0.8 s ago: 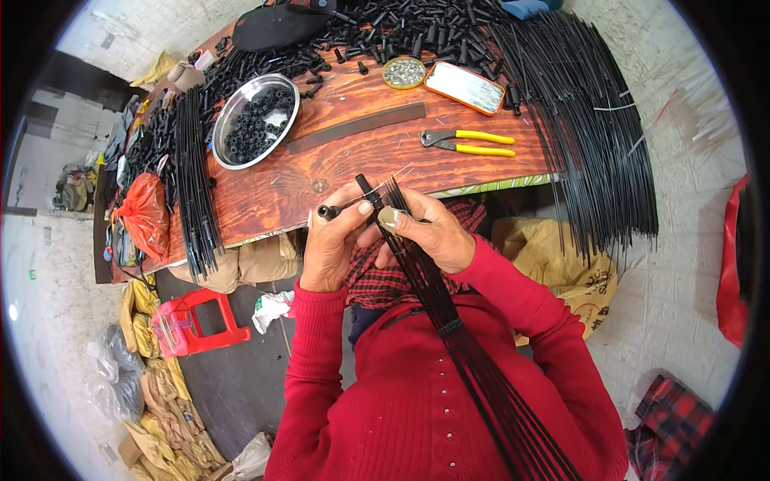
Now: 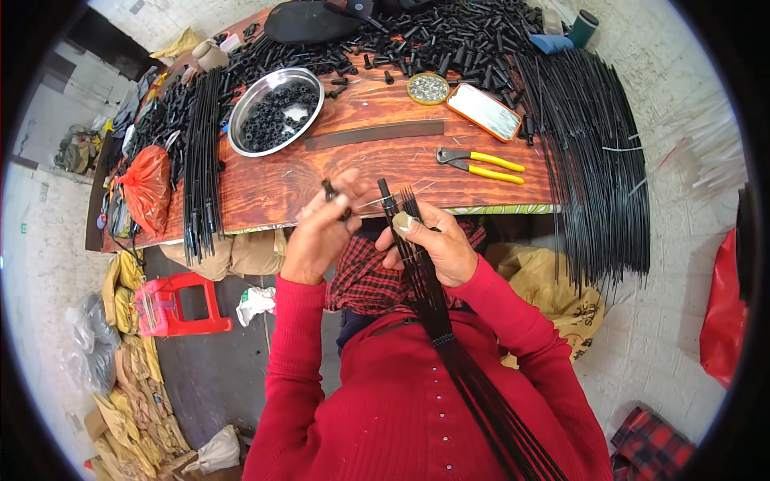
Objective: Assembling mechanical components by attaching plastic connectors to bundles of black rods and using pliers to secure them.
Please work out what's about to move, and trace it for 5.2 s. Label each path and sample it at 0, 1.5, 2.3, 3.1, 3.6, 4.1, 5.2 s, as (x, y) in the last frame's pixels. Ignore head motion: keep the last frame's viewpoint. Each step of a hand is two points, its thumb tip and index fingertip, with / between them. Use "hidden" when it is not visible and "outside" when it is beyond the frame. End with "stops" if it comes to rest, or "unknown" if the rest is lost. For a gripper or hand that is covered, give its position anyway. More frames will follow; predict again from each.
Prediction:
bundle of black umbrella ribs on a shaft: (440, 334) (440, 336) (441, 338) (443, 336) (444, 335) (446, 338) (400, 214)
black plastic connector tip: (336, 200) (349, 172) (352, 184) (354, 187) (348, 192) (345, 198) (406, 102)
left hand: (344, 197)/(357, 177) (338, 173)/(349, 155) (344, 189)/(358, 167) (351, 201)/(353, 165) (352, 215)/(349, 167) (345, 223)/(349, 179) (424, 252)/(428, 240)
right hand: (403, 217)/(386, 216) (383, 225)/(371, 232) (385, 226)/(372, 229) (385, 223)/(374, 228) (380, 231)/(370, 240) (379, 237)/(365, 242) (410, 149)/(400, 147)

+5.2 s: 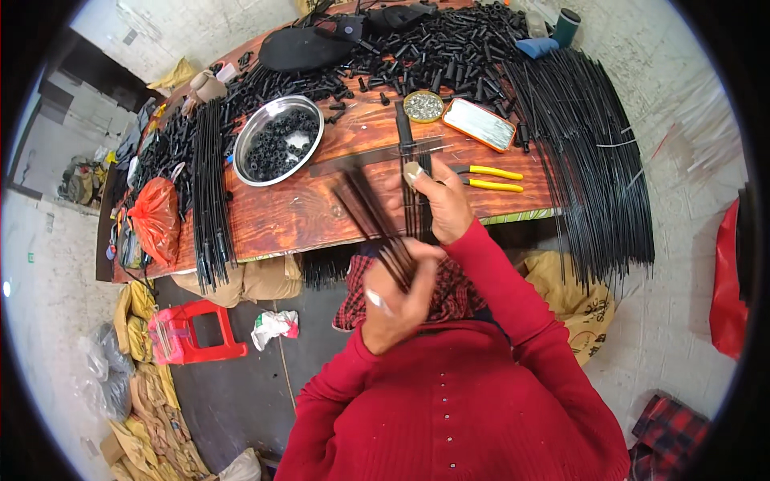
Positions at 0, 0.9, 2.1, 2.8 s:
bundle of black umbrella ribs on a shaft: (407, 234) (343, 213) (355, 228) (361, 233)
black plastic connector tip: (403, 125) (321, 145) (316, 153) (324, 156)
left hand: (433, 268)/(435, 257) (329, 172)/(318, 156) (325, 177)/(316, 161) (326, 175)/(313, 161)
right hand: (411, 171)/(401, 169) (342, 183)/(341, 157) (351, 196)/(349, 192) (354, 197)/(354, 194)

